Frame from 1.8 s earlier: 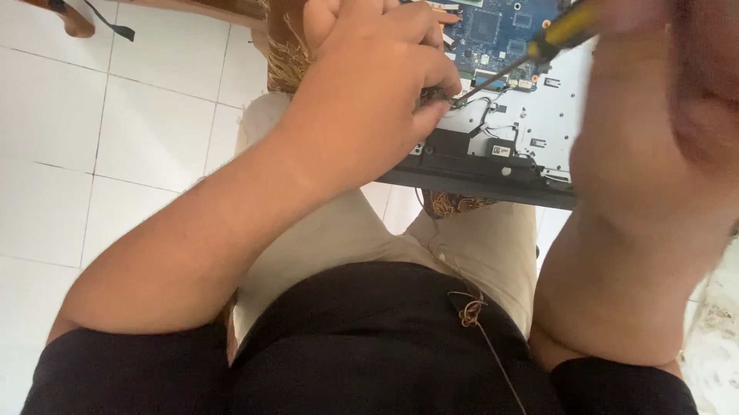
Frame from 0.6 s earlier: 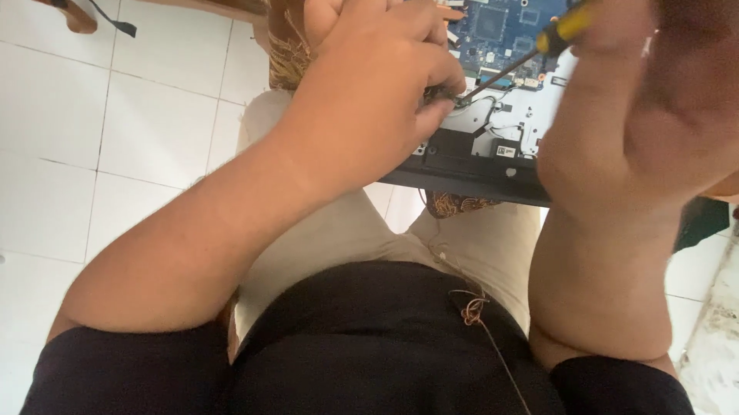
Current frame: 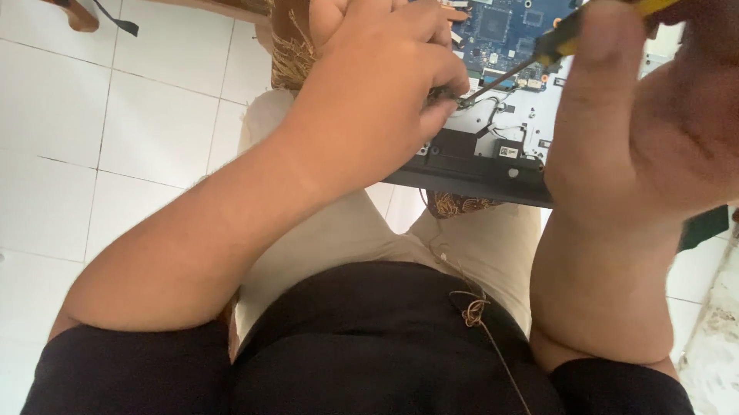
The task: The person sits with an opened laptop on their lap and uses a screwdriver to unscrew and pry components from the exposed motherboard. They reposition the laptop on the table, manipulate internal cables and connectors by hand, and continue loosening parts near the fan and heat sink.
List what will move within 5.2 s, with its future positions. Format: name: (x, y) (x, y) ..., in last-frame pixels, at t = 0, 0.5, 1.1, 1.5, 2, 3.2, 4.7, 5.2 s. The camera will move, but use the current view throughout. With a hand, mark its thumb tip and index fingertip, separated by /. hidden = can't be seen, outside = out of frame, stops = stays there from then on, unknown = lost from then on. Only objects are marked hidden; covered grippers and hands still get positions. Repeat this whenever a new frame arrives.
yellow and black screwdriver: (545, 53) (549, 64) (540, 70) (549, 71) (540, 64) (533, 48) hidden outside
left hand: (449, 92)/(453, 102) (448, 93)/(456, 100) (450, 92)/(453, 105) (448, 90)/(455, 102) (454, 97)/(460, 107) (450, 98)/(457, 106) (435, 70)/(429, 103) (412, 84)/(433, 93)
right hand: (610, 8)/outside (565, 41)/outside (578, 25)/(623, 21) (614, 30)/outside (613, 37)/outside (610, 30)/outside unknown

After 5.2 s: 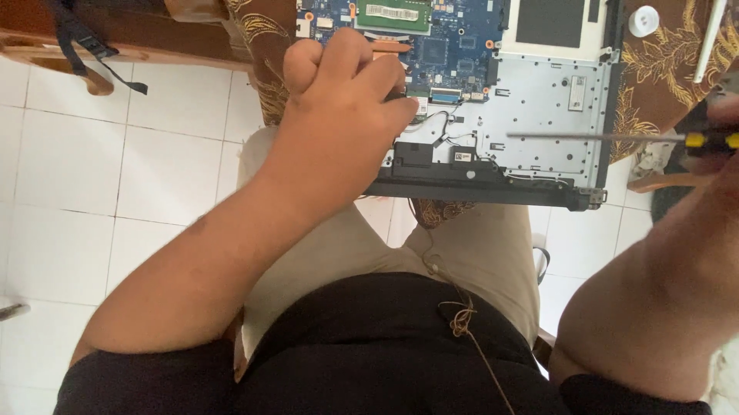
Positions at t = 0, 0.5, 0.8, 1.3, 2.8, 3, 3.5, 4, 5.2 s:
yellow and black screwdriver: (681, 138) (507, 103) (493, 102) (469, 90) (646, 213) (619, 200) (608, 199) (607, 194) (602, 196)
left hand: (372, 110)/(387, 116) (376, 118)/(396, 113) (365, 121)/(383, 124) (368, 126)/(384, 126) (399, 132)/(407, 110) (408, 135)/(407, 117) (403, 120)/(405, 117) (411, 111)/(409, 120) (482, 160)/(481, 108)
right hand: outside/(722, 106) (536, 90)/(584, 23) (517, 89)/(548, 22) (464, 80)/(476, 73) (629, 214)/(667, 173) (606, 195)/(615, 157) (598, 193)/(599, 162) (594, 194)/(601, 159) (587, 192)/(593, 155)

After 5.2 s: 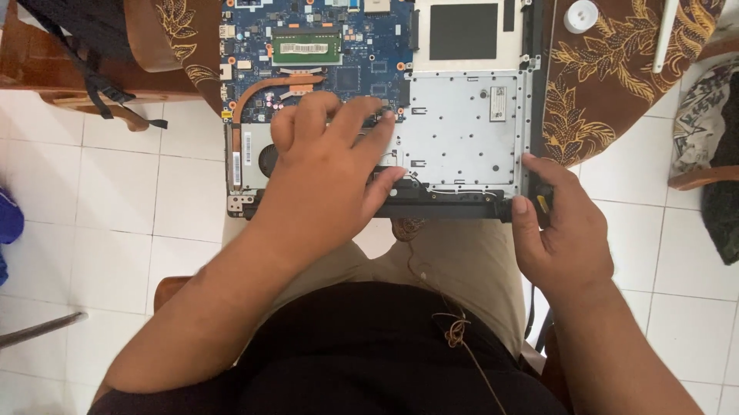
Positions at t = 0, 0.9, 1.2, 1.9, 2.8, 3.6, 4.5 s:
yellow and black screwdriver: (542, 202) (542, 201) (542, 200) (543, 200) (545, 199) (544, 200) (597, 155)
opened laptop with exposed motherboard: (383, 100) (386, 112) (381, 109) (382, 109) (384, 110) (384, 108) (364, 116)
left hand: (400, 174)/(387, 124) (395, 123)/(390, 115) (388, 111)/(378, 116) (397, 118)/(375, 117) (363, 105)/(366, 139) (367, 112)/(370, 124) (404, 228)/(386, 136)
right hand: (522, 199)/(532, 158) (523, 201)/(533, 158) (522, 199)/(531, 158) (522, 198)/(530, 157) (525, 199)/(533, 159) (523, 197)/(532, 157) (570, 140)/(572, 121)

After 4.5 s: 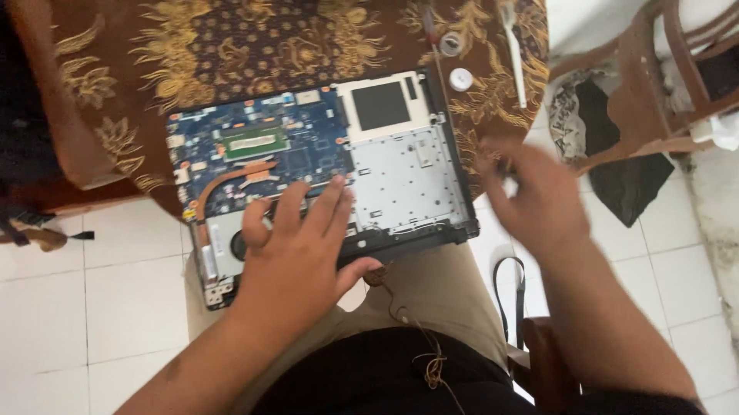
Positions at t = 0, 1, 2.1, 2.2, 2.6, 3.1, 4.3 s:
yellow and black screwdriver: (506, 171) (476, 33) (470, 29) (471, 28) (460, 48) (455, 49) (488, 146)
opened laptop with exposed motherboard: (321, 182) (295, 183) (302, 180) (302, 181) (309, 184) stops
left hand: (380, 268)/(345, 194) (344, 287)/(351, 291) (367, 306)/(336, 284) (368, 308)/(338, 280) (366, 308)/(344, 268) (366, 309)/(348, 263) (345, 295)/(357, 244)
right hand: (484, 164)/(480, 149) (460, 40)/(489, 50) (449, 55)/(460, 59) (451, 54)/(461, 60) (452, 60)/(478, 77) (446, 62)/(470, 67) (430, 137)/(442, 111)

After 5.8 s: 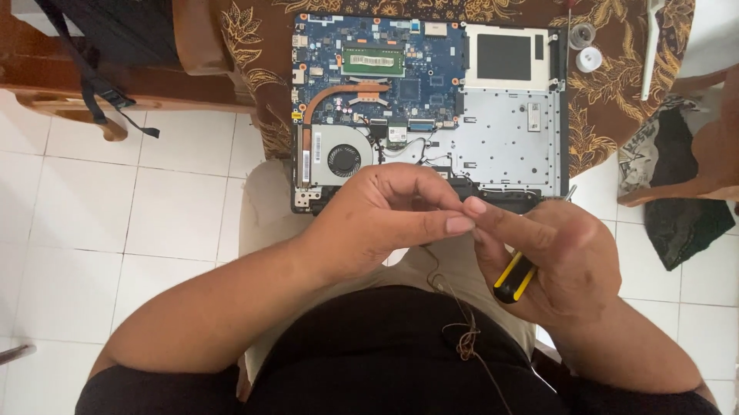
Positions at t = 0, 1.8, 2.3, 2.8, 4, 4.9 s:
yellow and black screwdriver: (525, 265) (668, 248) (690, 261) (673, 254) (667, 161) (588, 77)
tiny dark screw: hidden (447, 194) (450, 197) (452, 194) (481, 174) (467, 117)
left hand: (463, 222)/(461, 220) (435, 188)/(446, 192) (435, 190)/(440, 195) (434, 188)/(443, 188) (417, 157)/(448, 145) (445, 194)/(426, 137)
right hand: (484, 227)/(554, 202) (612, 230)/(588, 237) (656, 250)/(645, 263) (670, 229)/(638, 251) (669, 189)/(664, 151) (618, 46)/(588, 65)

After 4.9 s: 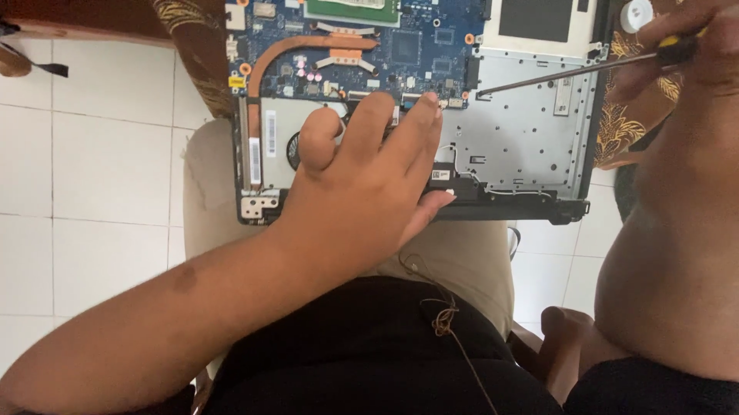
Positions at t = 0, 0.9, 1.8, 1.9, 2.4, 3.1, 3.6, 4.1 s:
yellow and black screwdriver: (661, 53) (631, 59) (604, 55) (601, 56) (599, 56) (599, 48) (591, 49) (598, 38)
right hand: (730, 12)/(660, 33) (703, 31)/(626, 42) (640, 28)/(614, 52) (639, 23)/(607, 37) (633, 22)/(605, 43) (653, 24)/(614, 24) (643, 37)/(615, 43) (707, 20)/(631, 17)

